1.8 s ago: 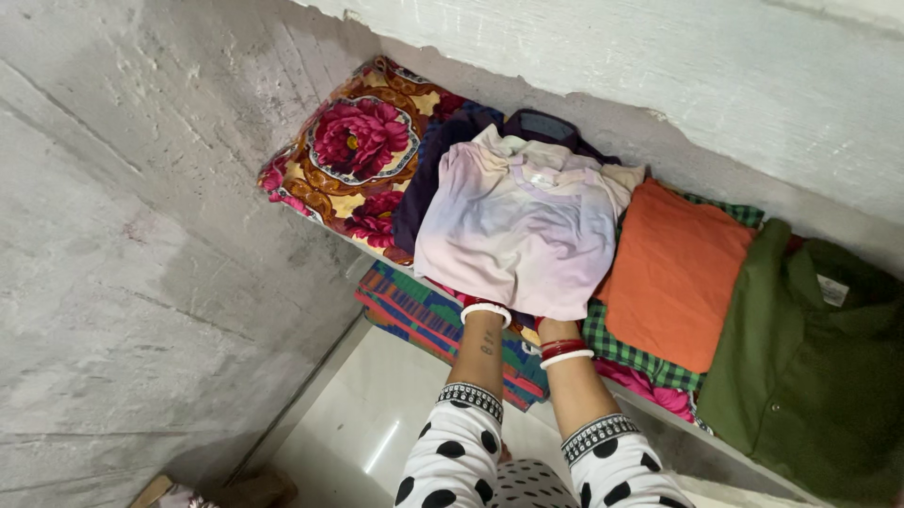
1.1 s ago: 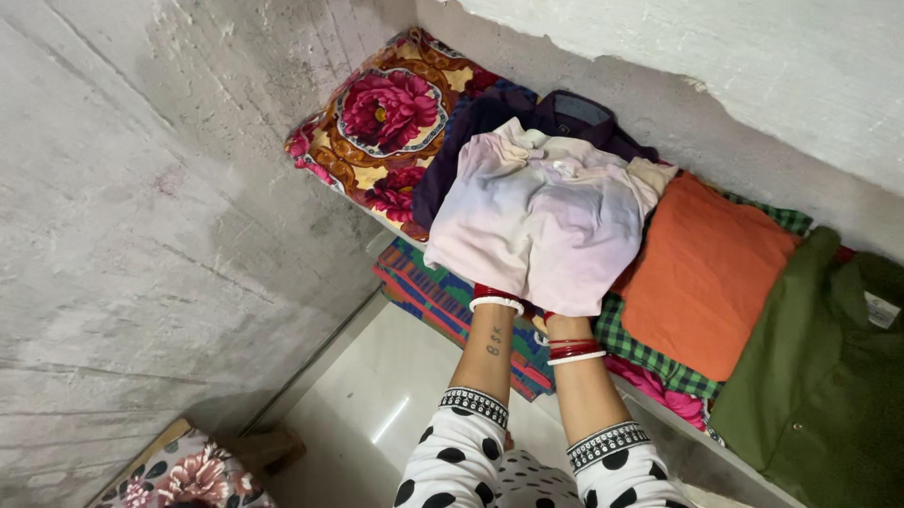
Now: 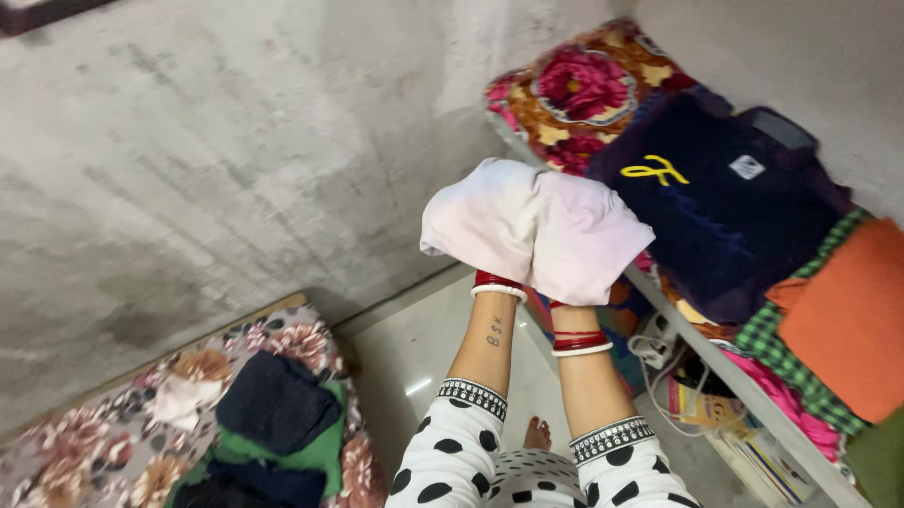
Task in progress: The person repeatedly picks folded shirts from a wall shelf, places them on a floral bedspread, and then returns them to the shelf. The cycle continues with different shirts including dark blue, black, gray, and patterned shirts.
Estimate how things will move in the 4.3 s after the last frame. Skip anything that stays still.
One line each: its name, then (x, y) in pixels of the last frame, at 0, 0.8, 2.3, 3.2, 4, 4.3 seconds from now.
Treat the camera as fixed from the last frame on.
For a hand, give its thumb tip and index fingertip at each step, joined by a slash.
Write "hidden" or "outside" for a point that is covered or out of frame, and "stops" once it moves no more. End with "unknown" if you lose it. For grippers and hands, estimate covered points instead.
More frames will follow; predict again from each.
pastel tie-dye T-shirt: (537, 229) (317, 319) outside outside outside outside
right hand: (535, 221)/(542, 195) (296, 342)/(291, 315) outside outside outside outside

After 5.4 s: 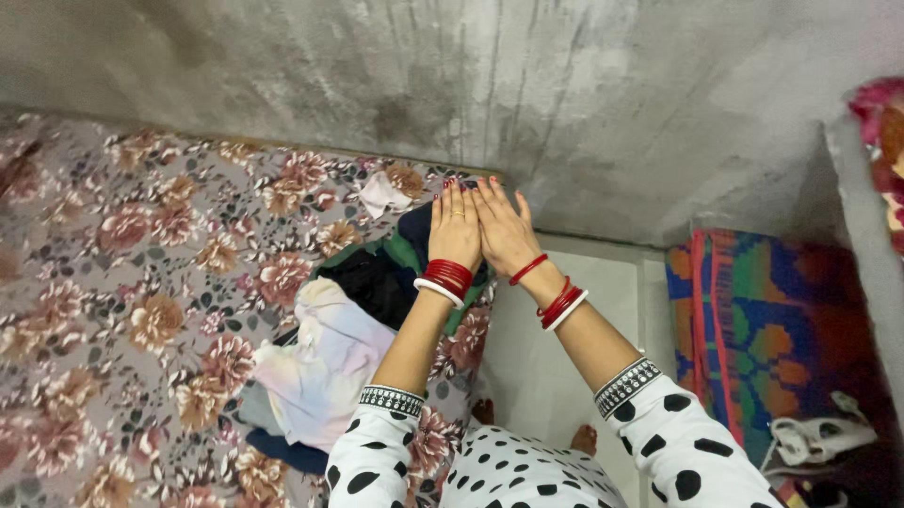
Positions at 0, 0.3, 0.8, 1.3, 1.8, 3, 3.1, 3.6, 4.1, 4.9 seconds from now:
left hand: (474, 221)/(464, 189) (554, 212)/(553, 176) (701, 225)/(715, 189) (868, 278)/(903, 245) outside outside outside outside outside outside
right hand: (480, 222)/(475, 190) (564, 214)/(567, 181) (723, 233)/(735, 200) (894, 290)/outside outside outside outside outside outside outside

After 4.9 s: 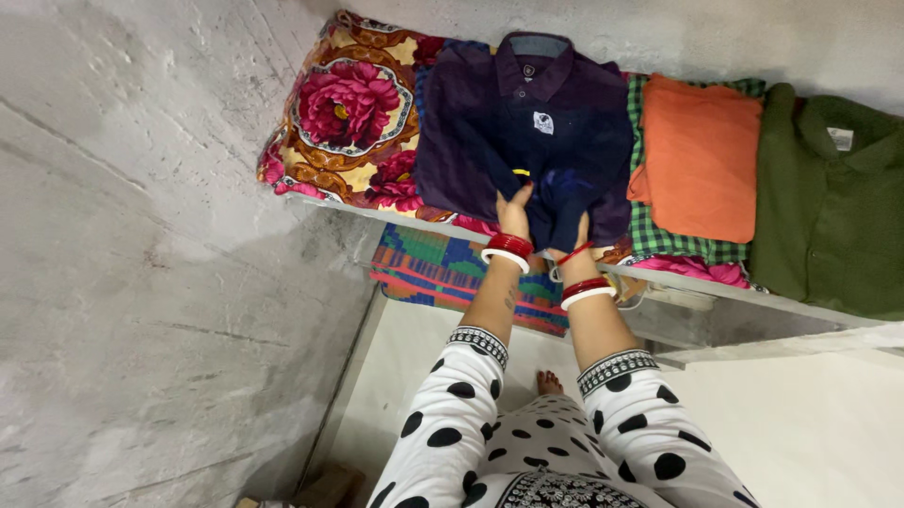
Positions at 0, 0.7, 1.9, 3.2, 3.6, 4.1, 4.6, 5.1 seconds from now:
navy T-shirt with yellow lettering: (548, 167) (535, 188) (348, 365) outside outside outside outside outside
left hand: (529, 186)/(517, 169) (492, 202)/(509, 197) (284, 485)/(283, 442) outside outside outside outside outside
right hand: (565, 191)/(556, 181) (562, 210)/(546, 201) (367, 370)/(346, 360) outside outside outside outside outside

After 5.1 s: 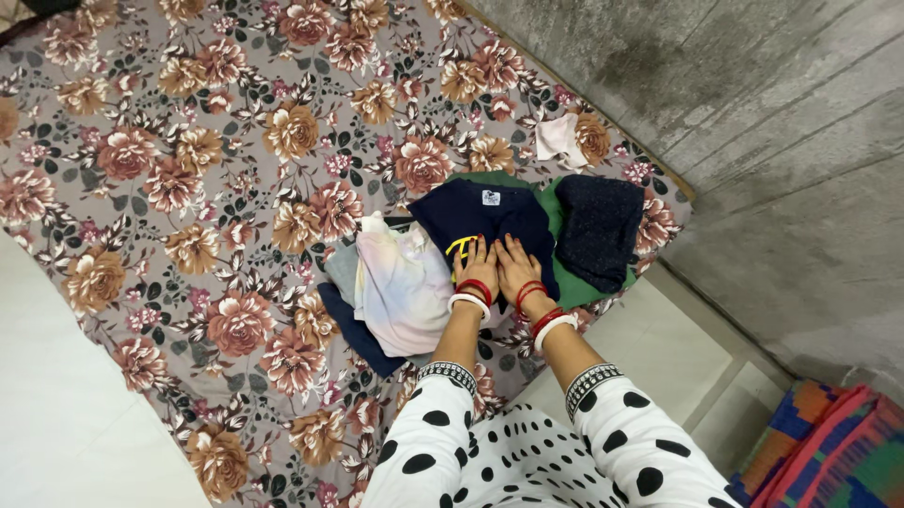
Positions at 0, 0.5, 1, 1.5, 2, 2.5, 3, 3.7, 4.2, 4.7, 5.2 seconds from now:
left hand: (495, 265)/(492, 240) (526, 247)/(526, 221) (634, 264)/(640, 229) (779, 343)/(802, 307) outside outside outside outside outside outside outside
right hand: (501, 266)/(498, 241) (533, 253)/(535, 225) (644, 274)/(656, 242) (793, 358)/(817, 328) outside outside outside outside outside outside outside

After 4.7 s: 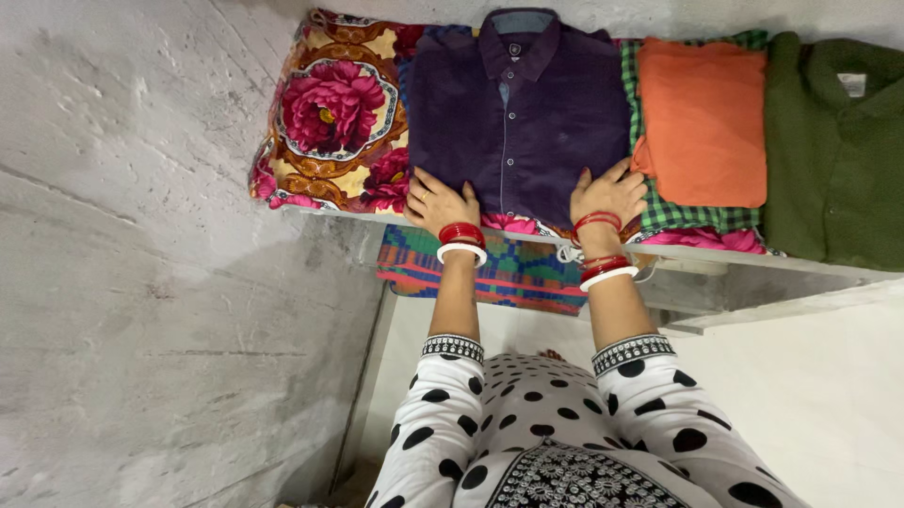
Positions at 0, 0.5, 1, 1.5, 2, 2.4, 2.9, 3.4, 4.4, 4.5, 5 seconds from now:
purple collared shirt: (517, 124) (518, 129) (524, 122) (533, 115) (532, 142) (529, 143) (529, 142) (527, 157) (395, 304) (378, 338) outside
left hand: (466, 184)/(413, 169) (472, 168)/(444, 161) (465, 152)/(469, 145) (481, 164)/(483, 142) (470, 206)/(479, 176) (452, 189)/(476, 161) (468, 170)/(490, 150) (511, 178)/(507, 162) (371, 338)/(365, 319) (340, 375)/(345, 354) outside
right hand: (585, 172)/(635, 159) (588, 170)/(608, 173) (592, 157)/(584, 156) (616, 167)/(606, 153) unknown

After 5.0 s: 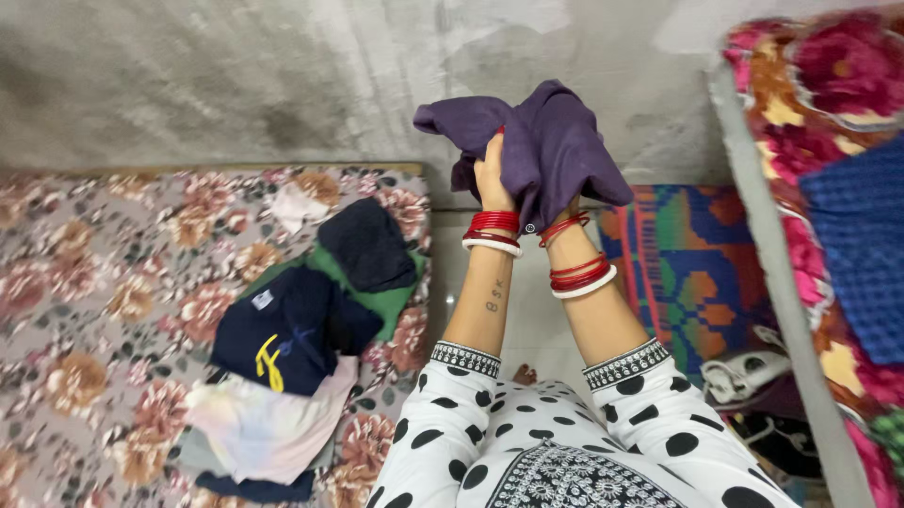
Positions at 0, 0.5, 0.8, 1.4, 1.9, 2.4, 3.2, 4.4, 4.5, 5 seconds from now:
purple collared shirt: (530, 150) (362, 182) (268, 233) (172, 336) (202, 375) (187, 417) (200, 490) outside stops
left hand: (497, 135)/(510, 127) (346, 171)/(361, 160) (256, 226)/(269, 212) (170, 351)/(163, 339) (204, 393)/(194, 386) (182, 444)/(186, 429) (244, 504)/(253, 498) (316, 457)/(291, 460) (323, 456)/(297, 459) (293, 455)/(265, 462)
right hand: (589, 134)/(567, 112) (410, 145)/(382, 131) (302, 182)/(272, 176) (192, 293)/(169, 306) (220, 346)/(207, 360) (199, 387)/(189, 405) (258, 454)/(257, 469) (281, 450)/(246, 465) (295, 446)/(261, 466) (279, 450)/(251, 461)

